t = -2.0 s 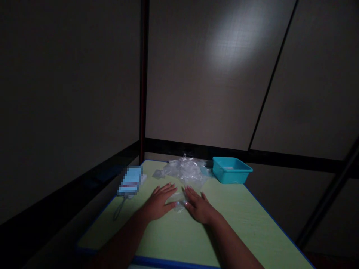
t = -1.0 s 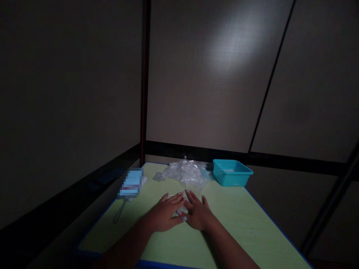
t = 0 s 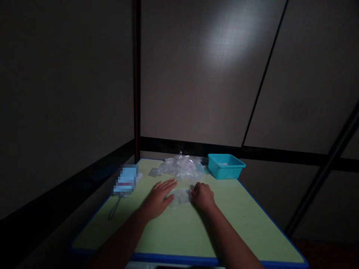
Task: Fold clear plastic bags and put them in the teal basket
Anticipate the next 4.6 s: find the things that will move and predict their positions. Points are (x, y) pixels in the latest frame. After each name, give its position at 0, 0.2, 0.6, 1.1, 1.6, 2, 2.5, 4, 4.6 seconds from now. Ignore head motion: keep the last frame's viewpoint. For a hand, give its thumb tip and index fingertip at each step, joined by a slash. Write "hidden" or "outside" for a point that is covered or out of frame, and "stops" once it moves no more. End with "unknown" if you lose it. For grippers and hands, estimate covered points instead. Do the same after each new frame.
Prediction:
small clear plastic bag: (180, 197) (177, 197) (176, 200) (177, 198) (176, 197) (177, 196) (176, 197) (175, 198) (173, 201)
left hand: (174, 197)/(178, 184) (171, 194)/(177, 185) (172, 194)/(179, 194) (172, 193)/(178, 198) (174, 198)/(178, 196) (173, 206)/(176, 200) (173, 201)/(172, 201) (170, 198)/(168, 199) (169, 199)/(172, 193)
right hand: (192, 191)/(195, 191) (187, 192)/(186, 193) (183, 210)/(188, 217) (184, 204)/(191, 213) (180, 206)/(183, 214) (180, 208)/(179, 213) (183, 202)/(183, 201) (184, 195)/(183, 194) (172, 212)/(173, 194)

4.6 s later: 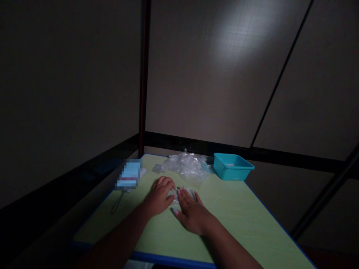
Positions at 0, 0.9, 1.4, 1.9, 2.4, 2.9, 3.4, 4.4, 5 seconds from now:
small clear plastic bag: (177, 200) (179, 200) (179, 202) (179, 200) (179, 200) (184, 198) (186, 197) (182, 195) (183, 196)
left hand: (173, 197)/(176, 191) (182, 216)/(183, 196) (182, 216)/(183, 196) (180, 213)/(183, 196) (179, 212)/(182, 195) (180, 211)/(187, 196) (178, 205)/(180, 204) stops
right hand: (176, 211)/(177, 192) (176, 218)/(179, 189) (177, 217)/(178, 190) (176, 215)/(179, 188) (176, 213)/(180, 188) (193, 189)/(192, 183) (196, 191)/(200, 194) (183, 199)/(188, 183) (194, 191)/(198, 194)

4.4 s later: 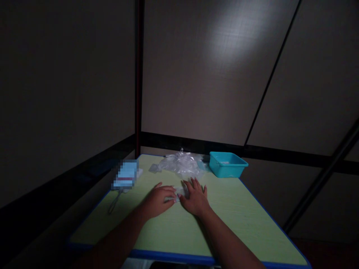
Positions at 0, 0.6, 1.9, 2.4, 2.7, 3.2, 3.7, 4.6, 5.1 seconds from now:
right hand: (180, 197)/(185, 181) (190, 188)/(194, 192) (189, 187)/(190, 189) (183, 195)/(185, 186) unknown

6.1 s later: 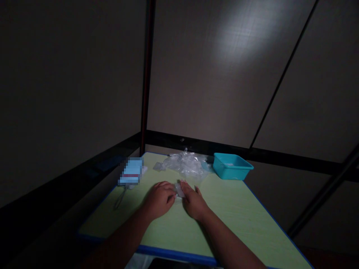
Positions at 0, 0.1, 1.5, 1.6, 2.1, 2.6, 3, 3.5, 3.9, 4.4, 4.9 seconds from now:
small clear plastic bag: (179, 190) (177, 191) (175, 196) (175, 196) (175, 196) (174, 195) (174, 195) (175, 195) stops
left hand: (175, 196)/(178, 196) (172, 195)/(173, 192) (172, 190)/(168, 194) (171, 193)/(169, 192) (171, 196)/(172, 191) (173, 199)/(173, 189) (172, 200)/(171, 190) (171, 194)/(170, 191) (173, 200)/(170, 192) (172, 200)/(170, 191) (182, 210)/(188, 196)
right hand: (187, 200)/(180, 182) (187, 201)/(180, 182) (173, 205)/(171, 188) (172, 208)/(171, 188) (181, 198)/(178, 184) (180, 197)/(175, 184) (178, 202)/(176, 187) (175, 212)/(173, 191) (183, 195)/(176, 187) (181, 200)/(180, 186) (181, 201)/(180, 186)

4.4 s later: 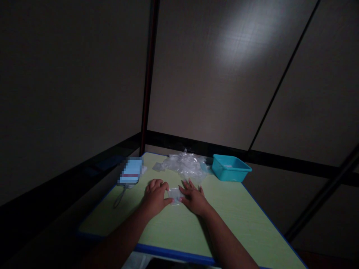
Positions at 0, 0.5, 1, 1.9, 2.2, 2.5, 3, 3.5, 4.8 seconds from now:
left hand: (171, 200)/(169, 191) (181, 210)/(187, 196) (176, 207)/(178, 193) (173, 202)/(172, 188) stops
right hand: (180, 200)/(179, 187) (180, 202)/(179, 187) (179, 203)/(179, 187) (178, 202)/(172, 192) (181, 197)/(176, 187) (183, 194)/(178, 184) (180, 200)/(177, 188) (181, 195)/(176, 186) (179, 205)/(180, 185)

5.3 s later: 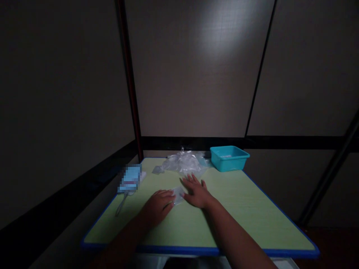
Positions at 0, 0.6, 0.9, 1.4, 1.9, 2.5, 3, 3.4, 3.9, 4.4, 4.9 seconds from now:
left hand: (173, 205)/(178, 198) (172, 202)/(175, 190) (172, 201)/(175, 192) (176, 193)/(182, 186) (175, 191)/(180, 185) (177, 195)/(183, 188) (175, 190)/(179, 181) (169, 189)/(175, 181) (169, 191)/(176, 185) stops
right hand: (183, 196)/(183, 178) (180, 203)/(175, 199) (180, 204)/(176, 203) (178, 205)/(183, 209) (178, 206)/(177, 202) (176, 213)/(174, 200) (176, 215)/(177, 207) (176, 204)/(173, 187) (174, 218)/(172, 191) unknown

